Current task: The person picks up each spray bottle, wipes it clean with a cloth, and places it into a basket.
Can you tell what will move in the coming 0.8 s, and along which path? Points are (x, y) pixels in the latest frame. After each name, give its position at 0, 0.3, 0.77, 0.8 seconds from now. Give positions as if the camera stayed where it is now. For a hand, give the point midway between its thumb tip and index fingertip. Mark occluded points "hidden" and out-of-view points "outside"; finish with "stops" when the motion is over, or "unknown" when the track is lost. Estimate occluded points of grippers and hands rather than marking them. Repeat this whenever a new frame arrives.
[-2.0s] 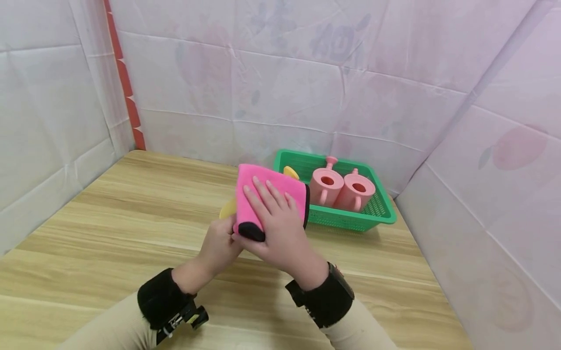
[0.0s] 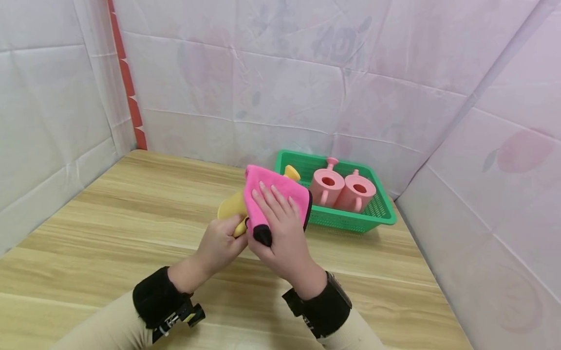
yellow watering can: hidden (231, 206) (244, 193) (243, 191)

